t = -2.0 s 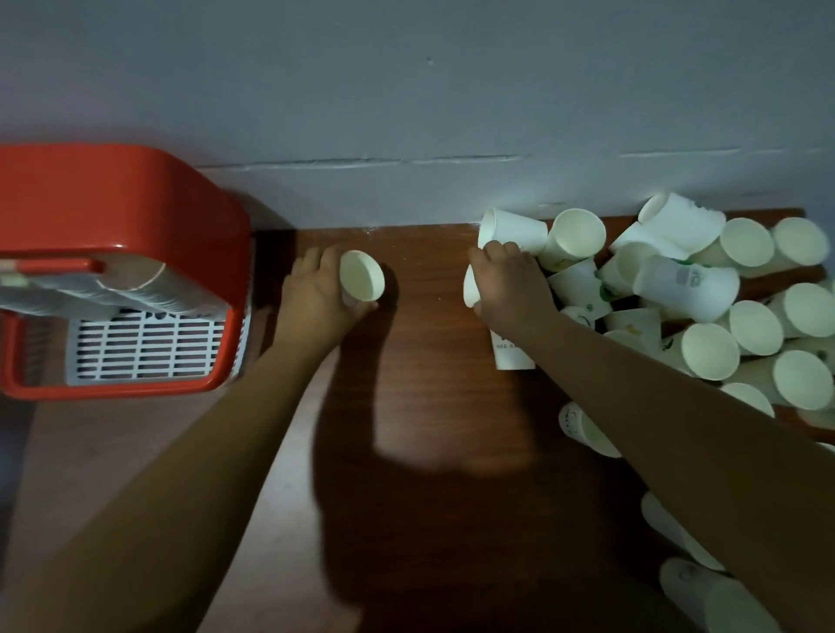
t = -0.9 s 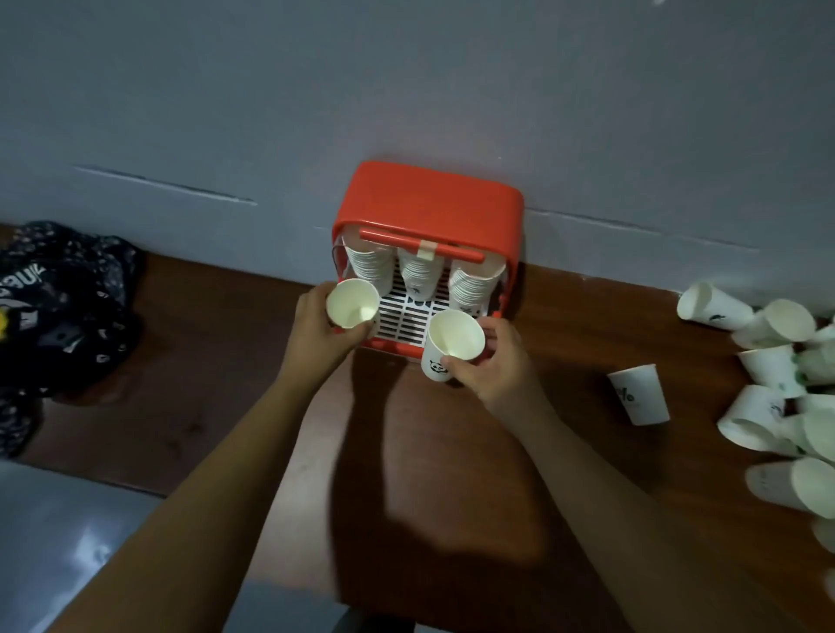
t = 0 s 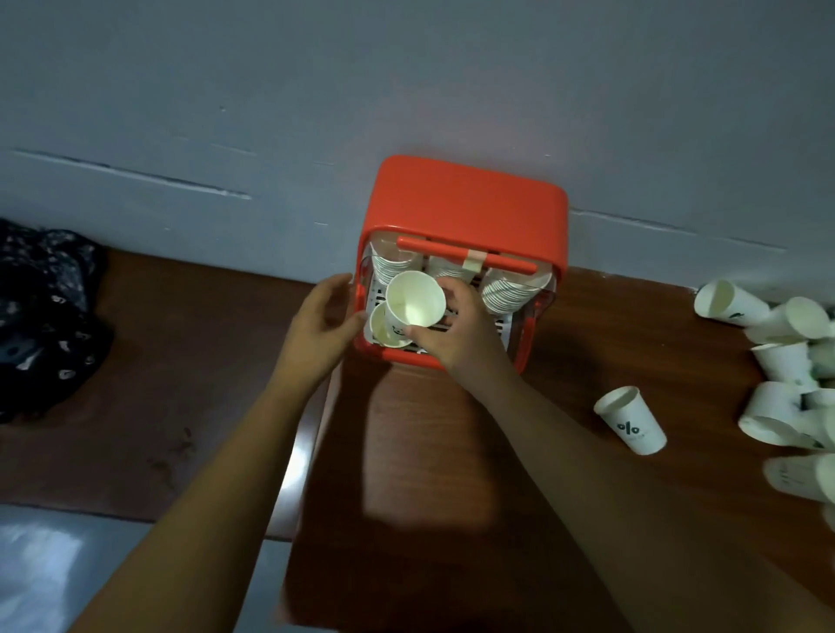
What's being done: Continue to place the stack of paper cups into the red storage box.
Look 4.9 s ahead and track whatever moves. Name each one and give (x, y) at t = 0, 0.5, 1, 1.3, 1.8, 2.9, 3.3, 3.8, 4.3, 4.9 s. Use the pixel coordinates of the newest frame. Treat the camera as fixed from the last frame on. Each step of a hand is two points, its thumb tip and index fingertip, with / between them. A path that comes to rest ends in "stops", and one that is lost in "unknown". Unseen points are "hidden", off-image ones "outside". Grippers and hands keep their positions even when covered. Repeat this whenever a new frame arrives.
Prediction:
paper cup with black cartoon print: (414, 304) (393, 323) (399, 324) (399, 324) (399, 324) (399, 324) (399, 324) hidden hidden hidden
paper cup with percent sign: (631, 420) (631, 420) (580, 443) (545, 431) (601, 438) (410, 354) (345, 295) (391, 315) hidden hidden
paper cup with dark lettering: (800, 475) (800, 475) (800, 475) (800, 475) (800, 475) (649, 433) (510, 356) (476, 313) (397, 321) (390, 321)
left hand: (364, 315)/(351, 278) (382, 345)/(374, 305) (485, 446)/(474, 424) (563, 472)/(540, 438) (772, 529)/(753, 483) (536, 424)/(511, 380) (414, 353)/(377, 306) (402, 345)/(379, 305) (385, 338)/(378, 305) (390, 369)/(389, 355)
right hand: (401, 333)/(430, 285) (402, 340)/(414, 301) (584, 489)/(627, 440) (578, 487)/(608, 450) (824, 560)/outside (679, 445)/(679, 405) (512, 365)/(535, 317) (466, 315)/(503, 283) (401, 349)/(410, 297) (483, 379)/(493, 348)

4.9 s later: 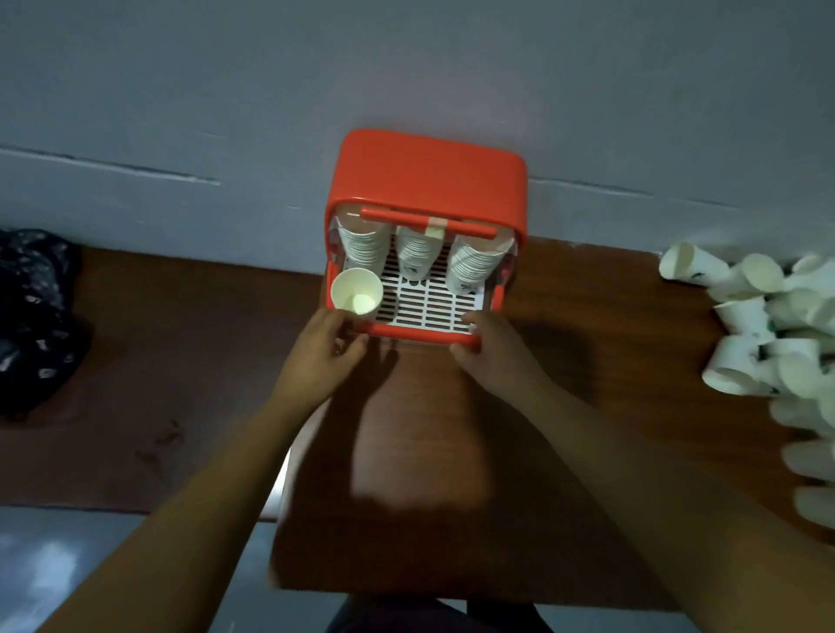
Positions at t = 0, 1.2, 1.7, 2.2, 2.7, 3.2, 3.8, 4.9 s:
paper cup with black logo: (693, 265) (694, 269) (675, 272) (527, 318) (332, 282) (361, 289) hidden hidden
white paper cup with small print: (749, 278) (757, 272) (757, 274) (630, 324) (475, 329) (434, 284) (351, 284) (428, 326)
left hand: (362, 339)/(361, 326) (721, 255)/(668, 264) (700, 268)/(663, 257) (540, 328)/(513, 289) (360, 310)/(315, 258) (380, 314)/(351, 258) (342, 296)/(340, 272) (646, 409)/(624, 399)
right hand: (454, 344)/(462, 314) (739, 290)/(762, 260) (731, 290)/(753, 250) (596, 343)/(629, 290) (460, 349)/(488, 288) (422, 302)/(452, 254) (359, 314)/(367, 263) (814, 513)/outside

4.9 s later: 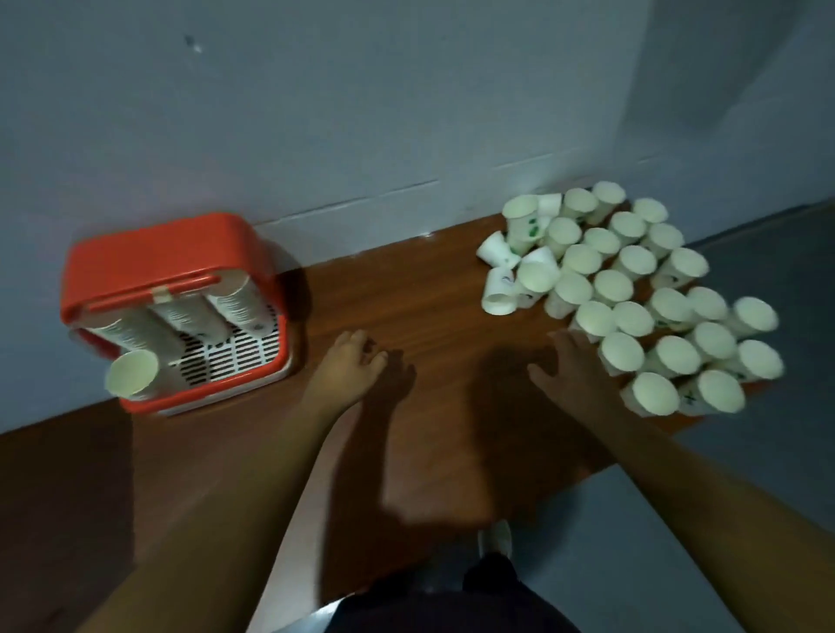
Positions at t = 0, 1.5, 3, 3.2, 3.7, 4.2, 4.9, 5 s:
white paper cup: (621, 354) (598, 350) (129, 372) (121, 390) hidden hidden hidden hidden
white paper cup: (650, 394) (627, 364) (118, 338) (96, 352) (123, 372) stops
left hand: (383, 355)/(372, 355) (616, 367)/(593, 327) (152, 392)/(117, 354) (128, 402)/(105, 361) (124, 398)/(101, 365) (183, 438)/(179, 430) (468, 285)/(459, 288) (489, 278)/(475, 285)
right hand: (528, 369)/(551, 339) (634, 375)/(646, 336) (105, 359)/(125, 310) (87, 372)/(100, 320) (130, 395)/(126, 351) (255, 384)/(262, 352) (533, 282)/(546, 254) (534, 282)/(546, 247)

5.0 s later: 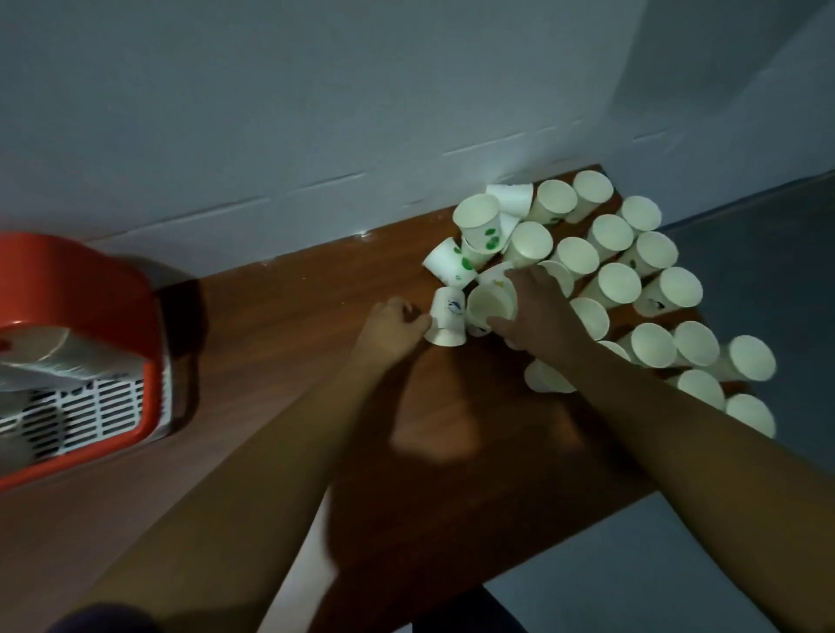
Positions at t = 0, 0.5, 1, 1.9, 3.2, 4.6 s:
paper cup with round blue logo: (446, 317) (441, 318) (252, 360) outside hidden hidden
paper cup with dark print: (489, 307) (471, 311) (342, 355) outside outside hidden
left hand: (430, 316)/(414, 319) (447, 330)/(421, 321) (258, 387)/(219, 362) outside outside (589, 448)/(569, 408)
right hand: (487, 323)/(508, 274) (474, 329)/(483, 277) (323, 392)/(343, 330) outside outside (703, 496)/(739, 468)

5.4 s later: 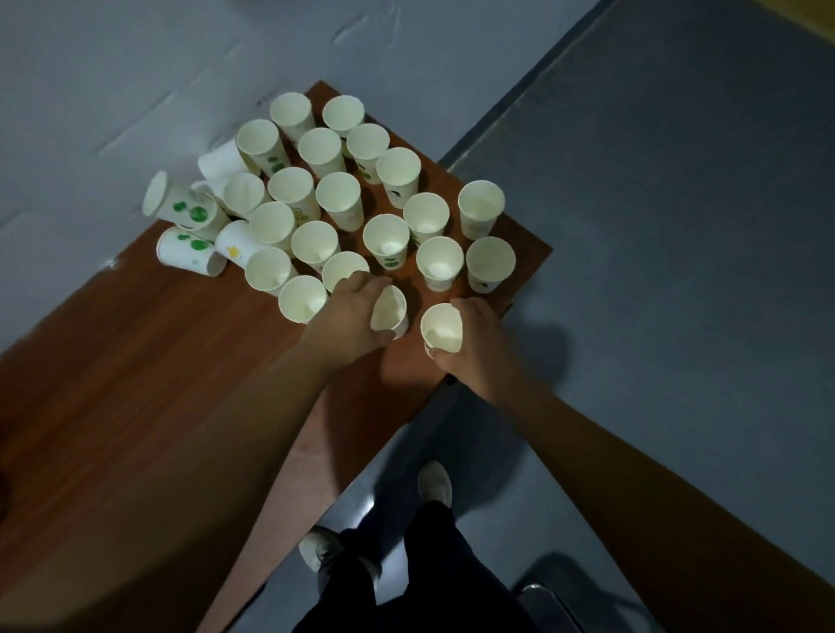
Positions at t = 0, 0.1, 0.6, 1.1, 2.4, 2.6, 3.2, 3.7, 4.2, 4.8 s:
white paper cup with dark mark: (389, 311) (357, 319) outside outside hidden hidden hidden hidden hidden hidden
paper cup with percent sign: (442, 329) (425, 331) (120, 407) outside outside outside outside stops
paper cup with green circles: (177, 201) (177, 201) (177, 201) (177, 201) (177, 201) (177, 201) (177, 201) (177, 201) (174, 200) (105, 214)
white paper cup: (243, 194) (243, 194) (243, 194) (243, 194) (243, 194) (243, 194) (243, 194) (243, 194) (230, 193) (214, 192)
left hand: (391, 338)/(385, 279) (361, 344)/(349, 286) outside outside outside outside outside (29, 350)/(28, 339) (167, 195)/(122, 181) (114, 222)/(63, 190)
right hand: (426, 354)/(450, 298) (411, 356)/(432, 297) (111, 442)/(110, 367) outside outside outside outside (167, 298)/(188, 256) (200, 207)/(206, 169) (194, 207)/(199, 170)

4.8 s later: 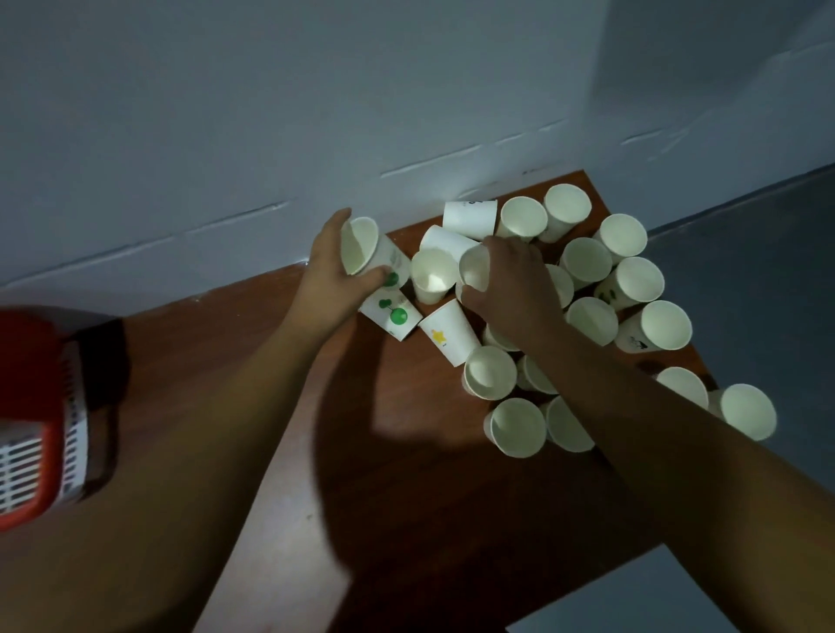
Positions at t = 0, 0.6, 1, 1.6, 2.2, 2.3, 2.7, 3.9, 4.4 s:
paper cup with green circles: (373, 252) (29, 517) outside outside hidden hidden hidden hidden hidden
white paper cup: (476, 269) (149, 432) outside outside outside stops
paper cup with green circles: (391, 312) (391, 312) (391, 312) (391, 312) (391, 312) (391, 312) (391, 312) (340, 341) (29, 482)
paper cup with yellow star: (449, 333) (449, 333) (449, 333) (449, 333) (449, 333) (449, 333) (449, 333) (405, 342) (148, 435)
left hand: (387, 272)/(351, 214) (63, 533)/(1, 476) outside outside outside outside outside (333, 335)/(316, 322) (37, 512)/outside
right hand: (464, 286)/(487, 250) (120, 471)/(145, 395) outside outside outside outside (56, 507)/(68, 447) (394, 347)/(412, 306) (117, 455)/(138, 385)

